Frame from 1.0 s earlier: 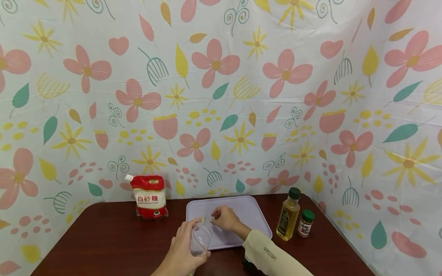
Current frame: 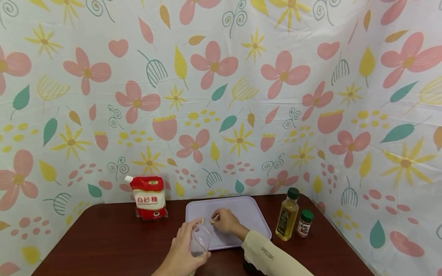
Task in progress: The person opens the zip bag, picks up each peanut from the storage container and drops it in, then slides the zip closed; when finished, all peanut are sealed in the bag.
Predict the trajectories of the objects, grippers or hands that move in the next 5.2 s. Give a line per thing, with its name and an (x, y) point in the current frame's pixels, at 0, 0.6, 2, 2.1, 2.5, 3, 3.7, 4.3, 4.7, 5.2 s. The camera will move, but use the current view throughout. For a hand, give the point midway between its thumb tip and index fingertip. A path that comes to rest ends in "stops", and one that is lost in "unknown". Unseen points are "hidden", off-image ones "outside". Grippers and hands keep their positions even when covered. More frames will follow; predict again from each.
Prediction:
peanut in shell: (212, 221) (213, 220) (205, 215) (205, 217) hidden hidden hidden hidden hidden hidden
right hand: (219, 222) (220, 219) (212, 218) (211, 219) (207, 219) (210, 213) (212, 217) (211, 219) stops

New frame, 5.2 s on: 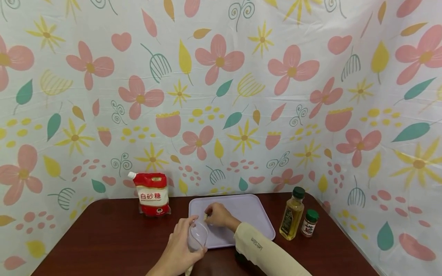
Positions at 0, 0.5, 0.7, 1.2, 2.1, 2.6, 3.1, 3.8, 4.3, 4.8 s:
peanut in shell: (206, 217) (207, 218) (207, 218) (208, 217) (214, 212) (212, 219) (207, 226) hidden hidden hidden
right hand: (213, 218) (214, 219) (214, 220) (215, 218) (218, 213) (216, 219) (212, 226) (211, 231) (209, 237) (215, 237)

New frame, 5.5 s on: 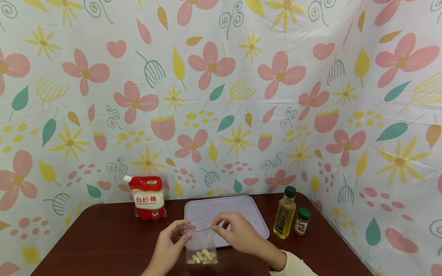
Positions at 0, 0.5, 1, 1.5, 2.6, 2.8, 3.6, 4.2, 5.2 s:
clear zip bag: (201, 245) (204, 244) (201, 243) (205, 243) (206, 245) (207, 247) (205, 246) (205, 243) (175, 257)
left hand: (199, 228) (200, 228) (197, 229) (205, 227) (206, 231) (207, 230) (206, 233) (205, 229) (172, 241)
right hand: (218, 229) (222, 222) (221, 220) (209, 227) (209, 232) (209, 231) (209, 234) (220, 228) (199, 239)

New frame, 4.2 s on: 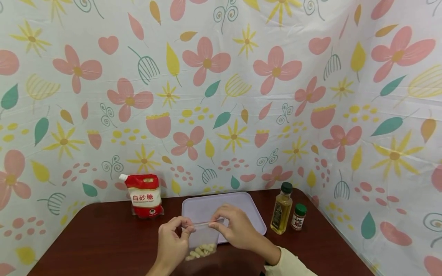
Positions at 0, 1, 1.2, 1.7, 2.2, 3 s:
clear zip bag: (202, 241) (172, 255) (166, 257) (160, 254) (160, 246) (162, 249)
left hand: (201, 227) (169, 239) (161, 245) (155, 241) (153, 225) (178, 215)
right hand: (217, 225) (196, 236) (190, 241) (183, 235) (184, 222) (203, 210)

